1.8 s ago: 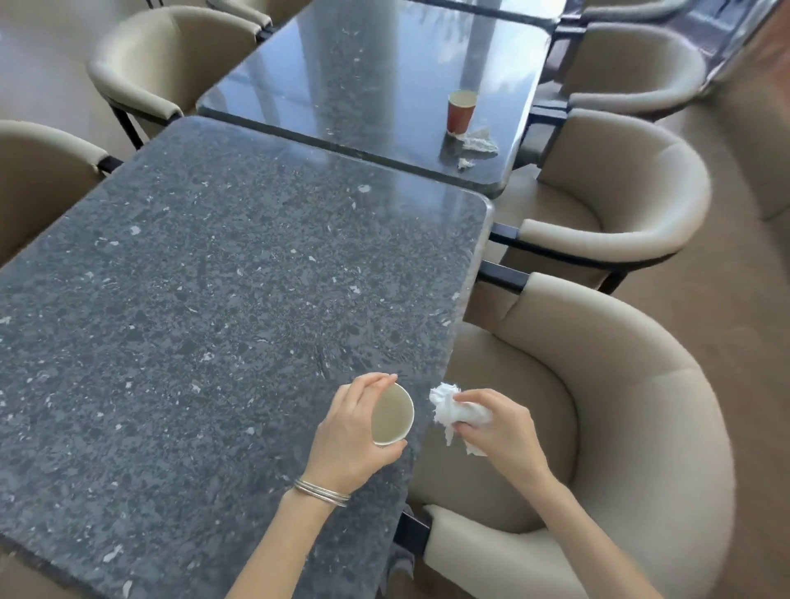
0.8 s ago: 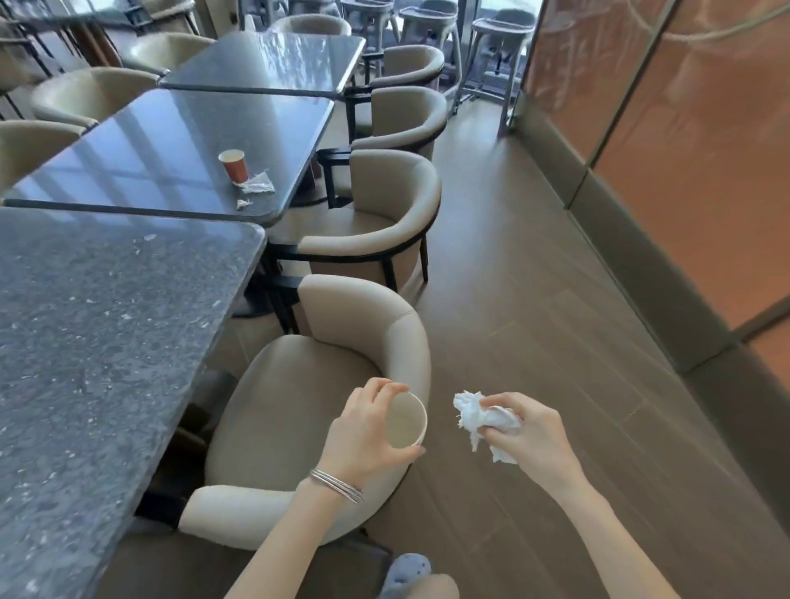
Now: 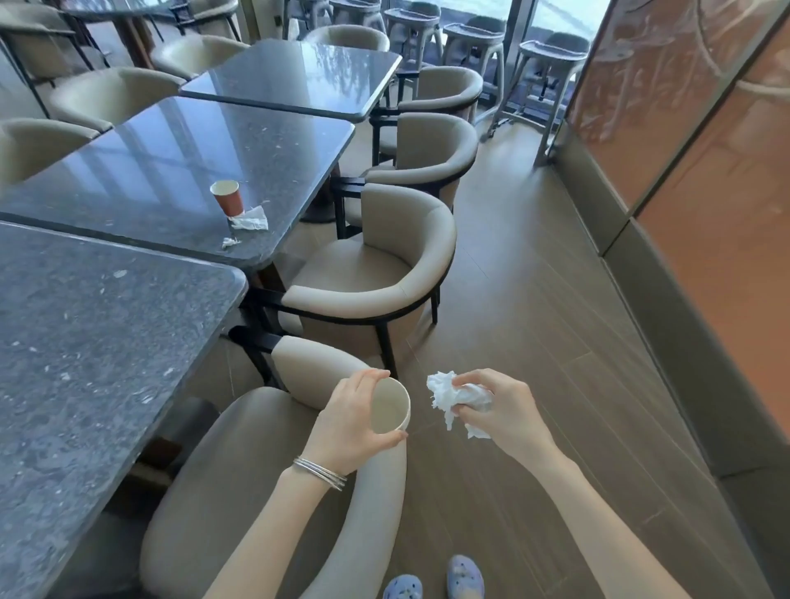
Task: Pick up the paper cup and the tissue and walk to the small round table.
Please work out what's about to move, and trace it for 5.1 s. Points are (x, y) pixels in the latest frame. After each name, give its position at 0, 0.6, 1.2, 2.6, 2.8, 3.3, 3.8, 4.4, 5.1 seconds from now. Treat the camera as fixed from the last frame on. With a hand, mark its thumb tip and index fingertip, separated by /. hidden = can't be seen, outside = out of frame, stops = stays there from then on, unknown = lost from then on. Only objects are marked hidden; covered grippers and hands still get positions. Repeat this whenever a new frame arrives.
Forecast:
paper cup with white inside: (389, 405) (435, 300) (388, 248) (253, 215) (238, 223) (229, 227) (226, 226) (203, 160) (230, 178)
crumpled white tissue wad: (456, 398) (483, 272) (423, 213) (260, 186) (247, 203) (244, 222) (228, 238) (266, 196) (263, 196)
left hand: (407, 430)/(389, 369) (457, 311)/(424, 276) (408, 252)/(375, 230) (270, 215)/(234, 207) (255, 223)/(220, 216) (246, 228)/(212, 218) (243, 226)/(209, 217) (223, 164)/(187, 149) (245, 181)/(217, 169)
right hand: (455, 409)/(452, 387) (484, 279)/(478, 265) (427, 223)/(420, 211) (262, 189)/(254, 186) (249, 208)/(241, 203) (255, 228)/(246, 222) (246, 245)/(234, 238) (275, 202)/(268, 196) (277, 204)/(269, 197)

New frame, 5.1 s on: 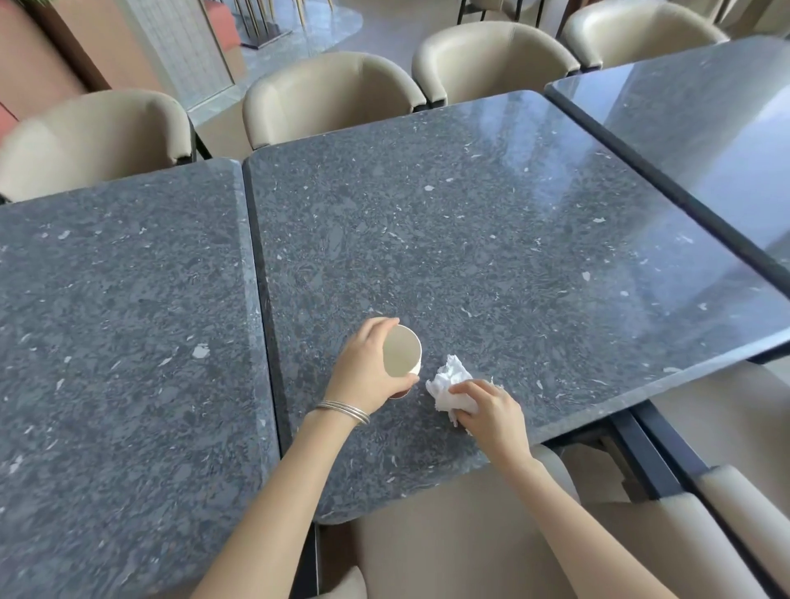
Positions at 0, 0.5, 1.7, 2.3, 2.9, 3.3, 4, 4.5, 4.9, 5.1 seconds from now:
paper cup with white inside: (401, 351) (392, 393) outside hidden hidden hidden hidden hidden hidden hidden
crumpled white tissue wad: (451, 387) (452, 410) outside outside hidden hidden hidden hidden hidden hidden
red paper cup: (402, 378) hidden outside outside hidden hidden hidden hidden hidden hidden
left hand: (418, 377)/(400, 318) (409, 421)/(388, 358) outside unknown
right hand: (459, 417)/(454, 399) (458, 427)/(452, 413) outside outside unknown

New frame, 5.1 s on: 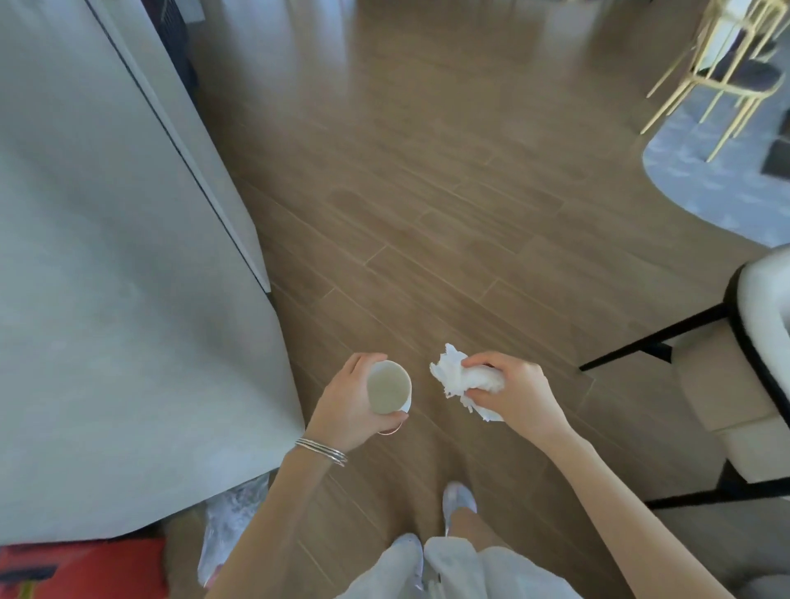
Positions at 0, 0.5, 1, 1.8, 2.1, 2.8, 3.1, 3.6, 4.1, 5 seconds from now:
paper cup with white inside: (389, 387) (397, 240) (393, 175) (333, 84) (319, 68) (279, 30) (241, 12) (213, 8) outside outside
crumpled white tissue wad: (464, 378) (449, 222) (436, 159) (364, 71) (346, 57) (301, 19) (262, 2) outside outside outside
red paper cup: (391, 425) (404, 265) (401, 193) (341, 97) (328, 79) (287, 39) (249, 21) (220, 15) outside outside
left hand: (408, 415)/(388, 356) (416, 256)/(392, 221) (409, 185)/(386, 160) (346, 91)/(327, 75) (333, 69)/(314, 64) (290, 31)/(274, 27) (252, 14)/(235, 7) (222, 10)/(207, 2) outside outside
right hand: (469, 394)/(463, 370) (454, 232)/(447, 216) (442, 165)/(433, 154) (369, 76)/(362, 67) (350, 62)/(344, 54) (305, 23)/(298, 15) (267, 6)/outside (239, 3)/outside outside outside

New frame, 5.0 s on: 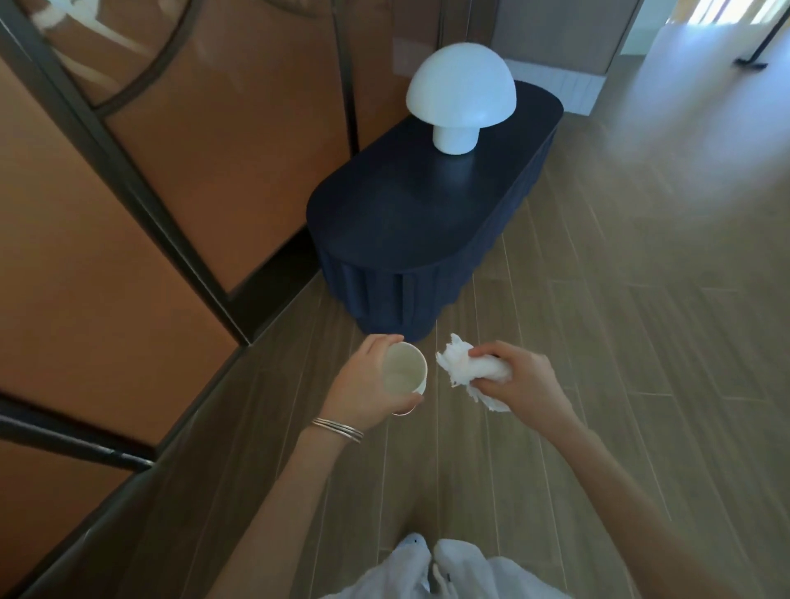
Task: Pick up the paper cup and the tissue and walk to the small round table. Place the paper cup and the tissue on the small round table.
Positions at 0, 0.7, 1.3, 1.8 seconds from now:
paper cup with white inside: (404, 368) (409, 206) (397, 192) (392, 198)
crumpled white tissue wad: (470, 368) (451, 198) (422, 198) (417, 215)
red paper cup: (404, 406) (415, 226) hidden hidden
left hand: (427, 395)/(403, 333) (424, 218)/(406, 189) (408, 200)/(393, 181) (402, 207)/(389, 187)
right hand: (473, 384)/(469, 358) (453, 206)/(449, 192) (424, 201)/(422, 197) (416, 222)/(418, 213)

